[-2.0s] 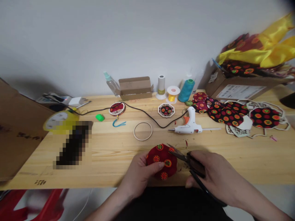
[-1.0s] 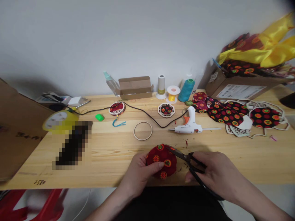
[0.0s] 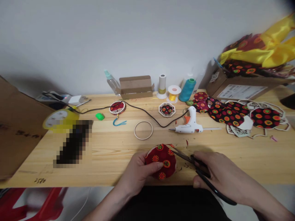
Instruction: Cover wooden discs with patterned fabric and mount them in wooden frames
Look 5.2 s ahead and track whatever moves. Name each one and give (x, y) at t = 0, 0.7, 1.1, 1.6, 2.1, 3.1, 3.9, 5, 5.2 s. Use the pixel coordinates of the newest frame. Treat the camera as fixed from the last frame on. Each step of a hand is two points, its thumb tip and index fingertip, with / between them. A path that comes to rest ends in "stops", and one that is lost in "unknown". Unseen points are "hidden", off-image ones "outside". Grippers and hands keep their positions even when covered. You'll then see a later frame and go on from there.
black scissors: (193, 162) (189, 162) (189, 163) (190, 163) (195, 163) (185, 141) (189, 136) (187, 139) (186, 138)
red patterned fabric-covered disc: (160, 161) (165, 170) (165, 171) (165, 170) (162, 168) (167, 167) (162, 150) (162, 153) (162, 154)
left hand: (166, 164)/(167, 155) (171, 173)/(174, 161) (171, 175)/(175, 168) (172, 174)/(175, 164) (168, 171)/(171, 161) (168, 157)/(170, 153) (164, 152)/(165, 144) (168, 153)/(166, 144) (167, 153)/(166, 144)
right hand: (192, 178)/(200, 172) (188, 180)/(197, 175) (187, 181)/(200, 178) (193, 174)/(203, 179) (188, 181)/(200, 172) (171, 157)/(180, 153) (170, 144)/(178, 146) (170, 148)/(178, 147) (170, 148)/(177, 148)

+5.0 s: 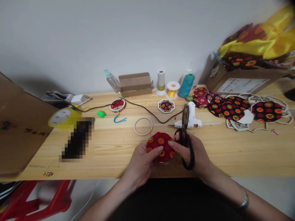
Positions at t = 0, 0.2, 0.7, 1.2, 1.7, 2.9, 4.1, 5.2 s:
black scissors: (184, 133) (184, 133) (187, 133) (186, 149) (181, 148) (185, 150) (188, 151) (186, 151)
red patterned fabric-covered disc: (161, 147) (161, 148) (158, 148) (156, 147) (157, 148) (158, 151) (161, 154) (162, 155)
left hand: (166, 146)/(165, 139) (166, 147)/(164, 139) (162, 147)/(161, 141) (160, 145)/(159, 140) (162, 147)/(161, 140) (162, 151)/(163, 146) (164, 154)/(165, 149) (166, 157)/(167, 148)
right hand: (168, 142)/(176, 142) (168, 142)/(176, 142) (174, 142)/(179, 142) (182, 163)/(189, 153) (179, 160)/(188, 155) (181, 155)/(193, 156) (187, 161)/(196, 159) (184, 160)/(196, 160)

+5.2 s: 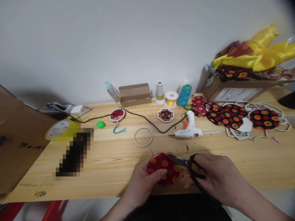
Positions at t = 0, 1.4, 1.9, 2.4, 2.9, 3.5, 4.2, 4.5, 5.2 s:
black scissors: (189, 163) (198, 169) (195, 168) (191, 167) (190, 167) (194, 159) (191, 149) (199, 160) (185, 158)
red patterned fabric-covered disc: (164, 169) (162, 169) (162, 170) (167, 178) (167, 178) (166, 176) (169, 181) (166, 177) (172, 184)
left hand: (168, 171)/(169, 160) (166, 170)/(168, 162) (168, 171)/(170, 163) (173, 180)/(176, 170) (173, 180)/(176, 173) (172, 178)/(174, 168) (175, 184)/(179, 175) (171, 180)/(173, 169) (177, 190)/(182, 182)
right hand: (187, 174)/(200, 173) (199, 189)/(208, 182) (195, 190)/(208, 181) (191, 187)/(203, 177) (190, 179)/(203, 175) (189, 167)/(203, 171) (179, 167)/(185, 164) (195, 174)/(201, 171) (179, 174)/(187, 170)

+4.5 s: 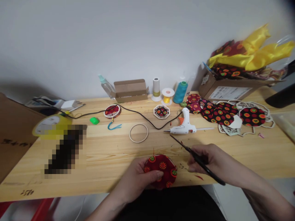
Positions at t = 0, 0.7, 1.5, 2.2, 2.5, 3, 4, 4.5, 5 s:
black scissors: (192, 153) (180, 150) (188, 144) (185, 156) (183, 157) (184, 157) (236, 147) stops
red patterned fabric-covered disc: (160, 171) (166, 177) (163, 166) (163, 167) (164, 168) (164, 168) (150, 149) (150, 149) (147, 145)
left hand: (165, 174)/(167, 164) (170, 183)/(176, 175) (163, 163)/(167, 158) (165, 166)/(170, 161) (166, 167)/(170, 162) (166, 168)/(170, 163) (152, 148)/(151, 141) (151, 148)/(152, 142) (149, 145)/(148, 137)
right hand: (188, 168)/(194, 165) (173, 168)/(181, 164) (180, 163)/(183, 155) (186, 178)/(195, 167) (183, 179)/(193, 166) (184, 174)/(198, 167) (237, 144)/(237, 145) (159, 173)/(159, 180) (214, 156)/(201, 151)

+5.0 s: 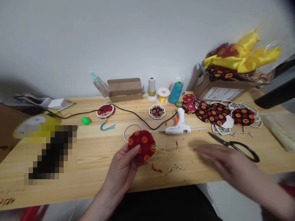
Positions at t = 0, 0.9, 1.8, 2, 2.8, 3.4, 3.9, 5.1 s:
red patterned fabric-covered disc: (142, 146) (149, 150) (160, 154) stops
left hand: (143, 146)/(142, 138) (150, 148)/(151, 143) (152, 153)/(154, 149) (151, 154)/(153, 151) (157, 157)/(159, 145) (158, 158)/(158, 147) (152, 159)/(156, 149) (158, 160)/(161, 152)
right hand: (207, 156)/(195, 151) (220, 172)/(228, 186) (166, 147)/(168, 153) (166, 146)/(169, 154) (168, 157)/(159, 149) (167, 157)/(160, 151) (168, 156)/(160, 150) (169, 160)/(162, 149)

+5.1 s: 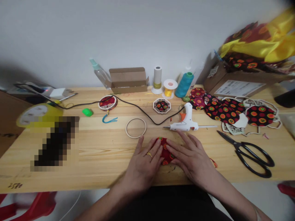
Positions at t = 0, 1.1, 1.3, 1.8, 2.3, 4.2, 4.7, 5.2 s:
thin wooden ring frame: (136, 128) (136, 128) (136, 128) (136, 128) (136, 128) (135, 128) (133, 131) (142, 134)
left hand: (161, 156)/(164, 148) (157, 157)/(159, 152) (154, 157)/(157, 152) (157, 168)/(164, 162) (154, 167)/(162, 162) (128, 140)/(135, 136) (131, 141)/(134, 142) (133, 138)/(134, 137)
right hand: (172, 157)/(166, 146) (159, 172)/(160, 140) (160, 174)/(160, 141) (173, 193)/(162, 159) (173, 188)/(162, 159) (200, 164)/(192, 167) unknown

